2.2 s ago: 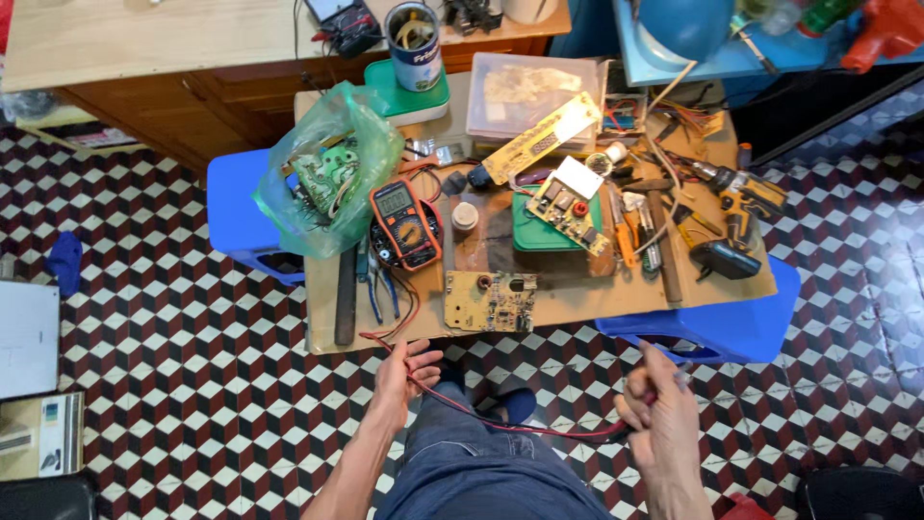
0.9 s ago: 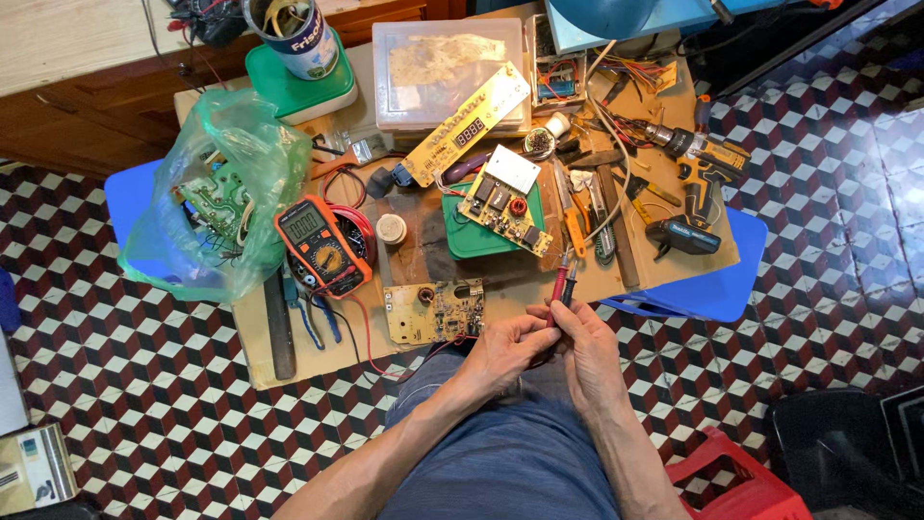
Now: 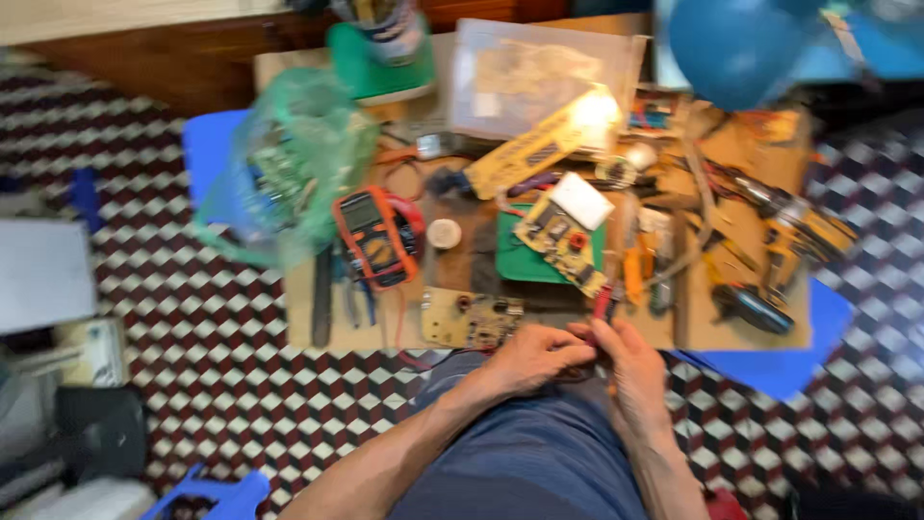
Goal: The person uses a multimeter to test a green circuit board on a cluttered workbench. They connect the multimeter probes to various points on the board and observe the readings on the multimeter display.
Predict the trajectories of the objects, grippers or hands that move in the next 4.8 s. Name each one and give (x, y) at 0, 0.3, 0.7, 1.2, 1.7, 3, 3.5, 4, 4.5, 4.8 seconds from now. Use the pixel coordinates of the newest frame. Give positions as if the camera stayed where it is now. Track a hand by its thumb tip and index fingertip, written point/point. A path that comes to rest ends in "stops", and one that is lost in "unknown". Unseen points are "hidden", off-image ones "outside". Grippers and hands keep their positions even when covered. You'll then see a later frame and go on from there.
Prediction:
red multimeter probe: (601, 306) (565, 311) (513, 320) (506, 322) (488, 327) (509, 320) (515, 310) (496, 275) (504, 271) (554, 290)
black multimeter probe: (612, 309) (576, 313) (526, 321) (519, 323) (500, 327) (522, 324) (546, 323) (663, 330) (671, 316) (600, 311)
left hand: (583, 348)/(579, 360) (421, 295)/(426, 294) (380, 243)/(394, 253) (388, 240)/(392, 242) (391, 243)/(395, 249) (398, 263)/(412, 278) (512, 308)/(524, 317) (494, 283)/(490, 270) (504, 279)/(503, 270) (544, 304)/(540, 297)
right hand: (606, 325)/(591, 322) (568, 325)/(559, 323) (524, 340)/(515, 341) (517, 345)/(509, 342) (499, 348)/(492, 346) (514, 342)/(518, 336) (543, 339)/(539, 334) (668, 341)/(671, 323) (674, 326)/(677, 317) (614, 318)/(606, 312)

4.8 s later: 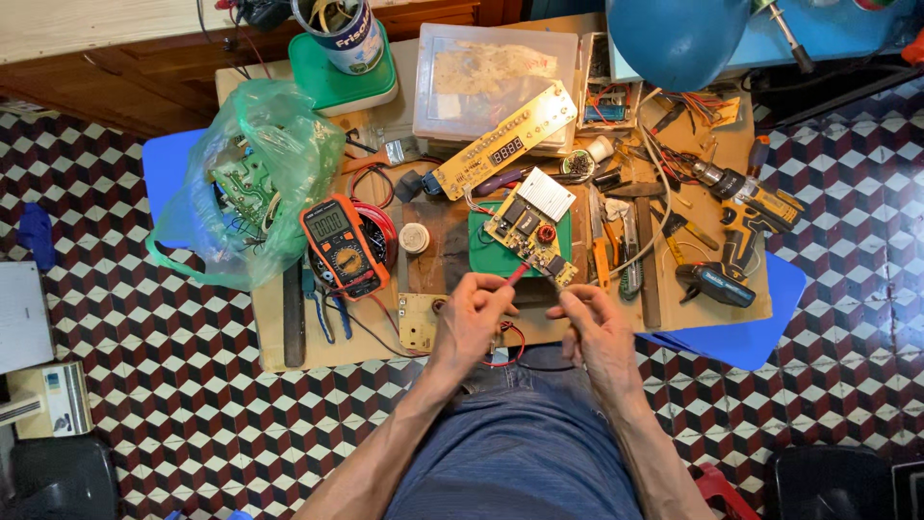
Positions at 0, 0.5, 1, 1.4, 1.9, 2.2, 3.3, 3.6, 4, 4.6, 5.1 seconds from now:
red multimeter probe: (514, 279) (548, 310) (576, 320) (590, 328) (599, 334) (607, 336) (625, 200) (594, 177) (600, 174) stops
black multimeter probe: (560, 293) (542, 294) (567, 306) (583, 311) (602, 319) (599, 319) (613, 194) (583, 177) (589, 174) stops
left hand: (506, 293)/(502, 288) (430, 286)/(428, 285) (341, 268)/(339, 258) (341, 271)/(341, 260) (338, 268)/(342, 260) (336, 269)/(340, 261) (448, 293)/(447, 300) (464, 328)/(456, 325) (461, 316)/(450, 314) (474, 305)/(461, 303) (482, 296)/(471, 293)
right hand: (573, 299)/(566, 294) (552, 294)/(539, 302) (583, 305)/(572, 310) (601, 315)/(590, 320) (618, 320)/(606, 326) (615, 324)/(601, 332) (590, 202)/(597, 210) (563, 185)/(575, 189) (567, 182)/(572, 186) (572, 185)/(580, 191) (571, 186)/(573, 183)

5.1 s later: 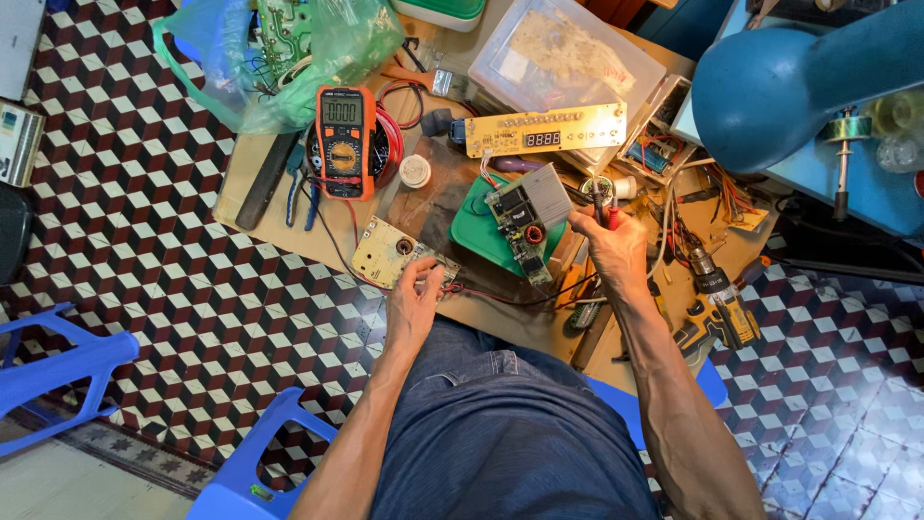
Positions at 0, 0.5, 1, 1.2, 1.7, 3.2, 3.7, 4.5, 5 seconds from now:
red multimeter probe: (614, 221) (603, 229) (549, 259) (509, 275) (481, 286) (611, 338) (611, 337) (609, 347) (546, 323)
black multimeter probe: (601, 214) (593, 224) (539, 250) (493, 262) (466, 278) (587, 318) (586, 315) (589, 325) (519, 305)
green and yellow circuit board with heatsink: (528, 220) (540, 214) (518, 219) (496, 229) (496, 233) (499, 236) (507, 235) stops
left hand: (439, 270)/(433, 262) (450, 258)/(448, 260) (461, 260)/(462, 265) (454, 256)/(463, 258) (460, 248)/(463, 259) (456, 260)/(457, 261) (464, 264)/(469, 264) (470, 256)/(467, 255) (499, 310)/(513, 318)
right hand: (574, 217)/(578, 216) (570, 217)/(577, 224) (531, 246)/(545, 235) (500, 269)/(512, 251) (480, 285)/(488, 263) (587, 327)/(582, 319) (587, 327)/(582, 323) (583, 341)/(580, 331) (527, 327)/(514, 323)

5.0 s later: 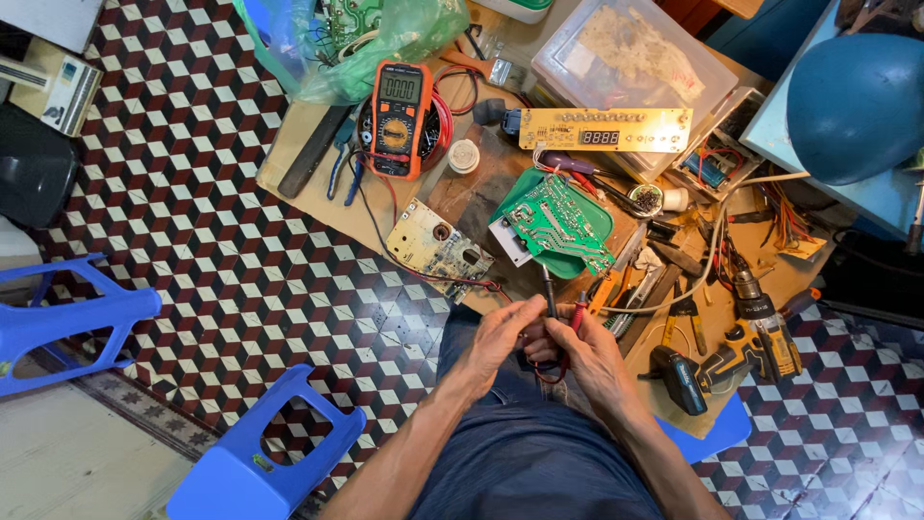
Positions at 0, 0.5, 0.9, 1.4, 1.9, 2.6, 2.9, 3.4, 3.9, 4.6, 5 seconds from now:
red multimeter probe: (576, 319) (644, 322) (660, 311) (608, 329) (548, 295) (539, 286) (539, 290) (567, 290) (537, 268) stops
black multimeter probe: (550, 299) (431, 243) (453, 244) (475, 227) (461, 235) (432, 223) (434, 234) (480, 233) stops
left hand: (530, 301)/(542, 312) (429, 261)/(442, 262) (448, 261)/(453, 245) (463, 242)/(471, 224) (446, 245)/(451, 242) (419, 240)/(426, 236) (420, 246)/(423, 240) (470, 241)/(471, 231) (486, 242)/(488, 232) stops
right hand: (556, 321)/(543, 316) (628, 317)/(615, 323) (658, 321)/(659, 302) (604, 334)/(604, 320) (541, 312)/(545, 305) (536, 302)/(541, 293) (536, 305)/(542, 297) (565, 299)/(564, 300) (536, 272)/(538, 270) stops

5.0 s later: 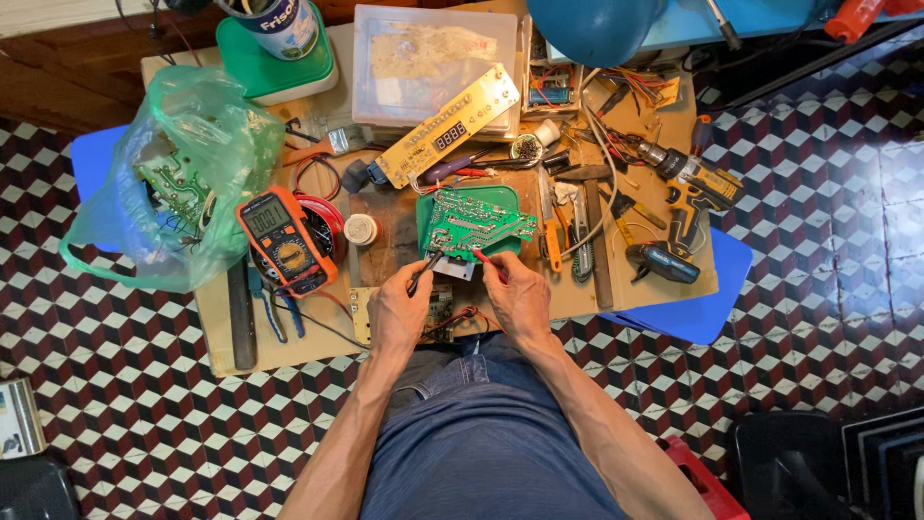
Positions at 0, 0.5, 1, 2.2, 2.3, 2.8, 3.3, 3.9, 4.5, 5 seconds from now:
black multimeter probe: (424, 270) (426, 266) (427, 266) (431, 266) (434, 266) (445, 259) (447, 256) stops
left hand: (427, 273)/(421, 264) (427, 271)/(422, 262) (426, 273)/(422, 263) (431, 270)/(426, 260) (435, 267)/(430, 258) (447, 262)/(442, 252) (446, 264)/(442, 259) stops

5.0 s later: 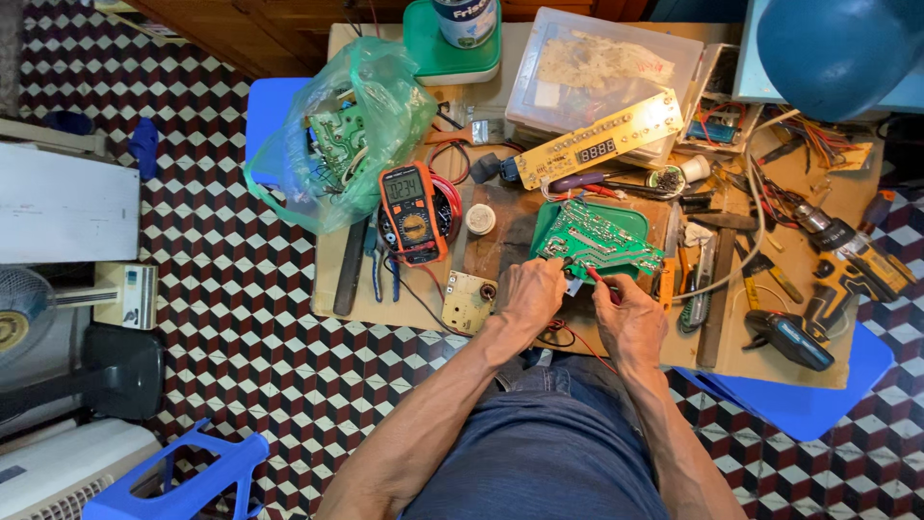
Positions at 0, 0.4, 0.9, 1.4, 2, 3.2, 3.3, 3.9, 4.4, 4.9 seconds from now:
red multimeter probe: (596, 277) (596, 276) (596, 273) (592, 273) (595, 267) (606, 269) (604, 269) (605, 265) (620, 280) (621, 278)
black multimeter probe: (563, 264) (561, 264) (563, 260) (557, 263) (557, 268) (538, 301) (538, 300) (543, 294) (545, 288) (550, 286)
left hand: (559, 276)/(554, 276) (560, 273)/(555, 275) (558, 271)/(553, 273) (555, 274)/(550, 274) (561, 283)/(554, 285) (537, 310)/(530, 301) (537, 307)/(530, 298) (543, 301)/(534, 296) (547, 295)/(536, 289) (550, 293)/(540, 288)
right hand: (598, 284)/(602, 280) (598, 284)/(603, 279) (597, 280)/(602, 276) (594, 280)/(598, 276) (598, 271)/(601, 269) (607, 272)/(609, 268) (608, 272)/(608, 270) (614, 273)/(614, 268) (629, 287)/(628, 279) (631, 286)/(630, 279)

